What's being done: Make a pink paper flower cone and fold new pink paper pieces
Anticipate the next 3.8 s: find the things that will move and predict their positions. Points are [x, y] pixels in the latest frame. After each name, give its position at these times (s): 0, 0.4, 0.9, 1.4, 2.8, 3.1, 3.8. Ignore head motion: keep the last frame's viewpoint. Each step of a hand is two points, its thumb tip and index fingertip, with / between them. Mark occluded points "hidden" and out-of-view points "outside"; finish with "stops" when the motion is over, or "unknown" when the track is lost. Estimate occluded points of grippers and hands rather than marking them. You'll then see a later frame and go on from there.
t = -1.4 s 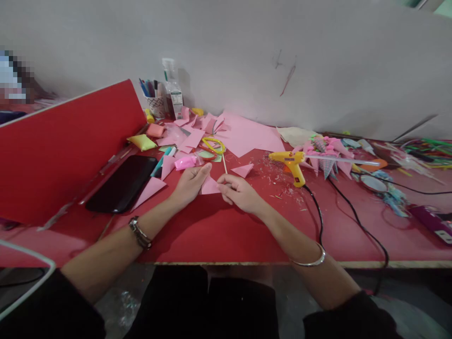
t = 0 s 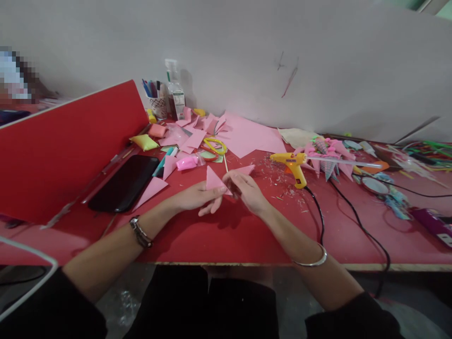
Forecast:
folded pink paper triangle: [215, 182] [222, 193] [223, 176] [224, 176] [221, 188] [221, 189] [224, 191]
thin wooden stick: [227, 170] [227, 170] [227, 170] [227, 170] [226, 168] [229, 169] [244, 196]
left hand: [230, 188]/[213, 214] [234, 205]/[220, 234] [219, 177]/[224, 200] [219, 177]/[221, 171] [219, 192]/[214, 194] [217, 194]/[217, 194] [220, 196]/[220, 196]
right hand: [227, 174]/[223, 185] [219, 203]/[209, 194] [223, 182]/[221, 181] [225, 177]/[228, 183] [226, 175]/[227, 172] [228, 179]/[231, 175] [273, 216]/[269, 216]

